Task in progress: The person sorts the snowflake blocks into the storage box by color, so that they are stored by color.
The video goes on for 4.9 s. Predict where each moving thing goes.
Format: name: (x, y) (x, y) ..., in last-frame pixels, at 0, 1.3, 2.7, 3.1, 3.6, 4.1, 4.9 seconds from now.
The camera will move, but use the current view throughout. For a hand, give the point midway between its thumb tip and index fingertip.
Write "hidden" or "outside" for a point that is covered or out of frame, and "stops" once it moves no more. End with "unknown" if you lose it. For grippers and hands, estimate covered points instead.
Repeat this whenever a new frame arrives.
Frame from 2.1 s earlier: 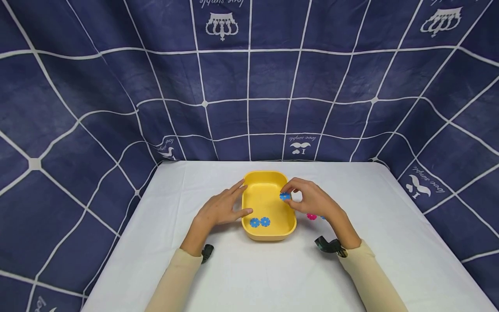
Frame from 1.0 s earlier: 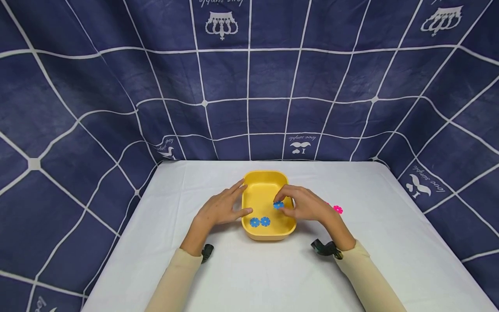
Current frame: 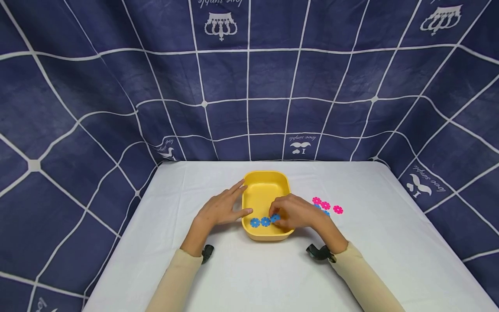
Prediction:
right hand: (271, 224) (272, 227) (265, 214) (265, 212) (274, 205) (291, 195) (315, 186)

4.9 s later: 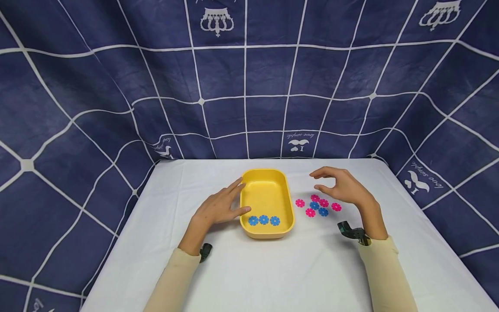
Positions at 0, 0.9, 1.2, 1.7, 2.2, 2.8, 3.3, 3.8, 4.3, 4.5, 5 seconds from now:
blue snowflake block: (314, 205) (314, 205) (314, 205) (314, 205) (313, 204) (311, 201) (312, 197) (313, 194) (313, 190) (313, 190) (308, 190)
right hand: (313, 184) (313, 193) (314, 198) (311, 207) (310, 207) (309, 204) (311, 200) (311, 196) (311, 193) (311, 193) (306, 193)

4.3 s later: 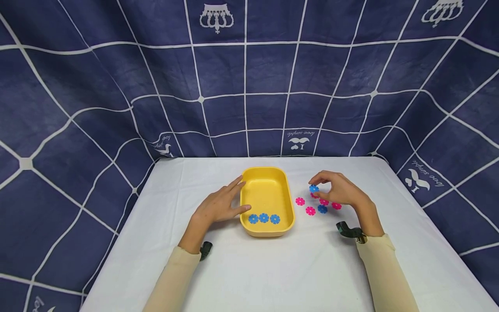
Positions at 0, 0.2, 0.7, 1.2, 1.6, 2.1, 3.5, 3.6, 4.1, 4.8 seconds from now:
blue snowflake block: (313, 189) (313, 189) (308, 189) (298, 191) (290, 195) (281, 198) (273, 204) (273, 204) (272, 207) (274, 208)
right hand: (312, 191) (312, 191) (306, 192) (296, 194) (287, 199) (279, 203) (269, 208) (269, 208) (268, 212) (269, 214)

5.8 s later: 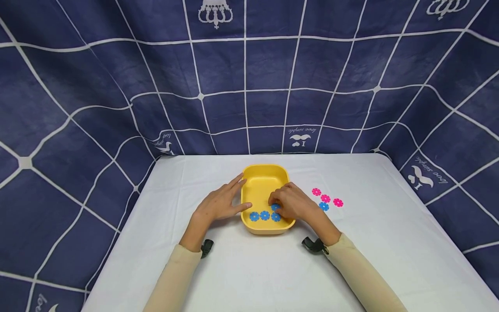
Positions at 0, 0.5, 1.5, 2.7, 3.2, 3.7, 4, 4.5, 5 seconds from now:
right hand: (270, 212) (269, 212) (267, 206) (286, 188) (298, 180) (305, 178) (309, 176) (313, 175) (313, 182)

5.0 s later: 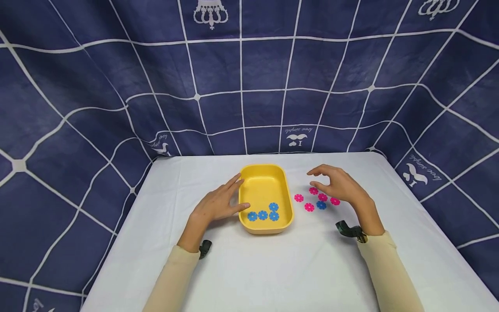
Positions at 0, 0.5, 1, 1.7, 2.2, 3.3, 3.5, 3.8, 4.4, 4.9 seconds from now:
blue snowflake block: (320, 205) (320, 205) (320, 205) (321, 206) (319, 206) (319, 196) (317, 193) (316, 191) (297, 187) (282, 189)
right hand: (309, 181) (315, 187) (317, 200) (317, 210) (317, 209) (316, 199) (315, 197) (314, 195) (295, 191) (279, 193)

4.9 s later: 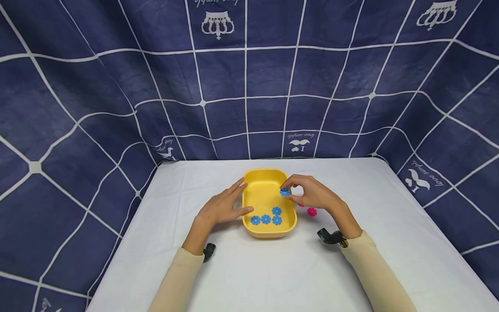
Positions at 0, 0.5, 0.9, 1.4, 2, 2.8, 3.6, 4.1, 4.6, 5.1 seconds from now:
blue snowflake block: (285, 192) (274, 195) (272, 196) (269, 202) (266, 210) stops
right hand: (282, 197) (272, 199) (269, 201) (266, 207) (262, 214) (261, 215) (261, 216) (263, 205) (268, 200) (284, 190)

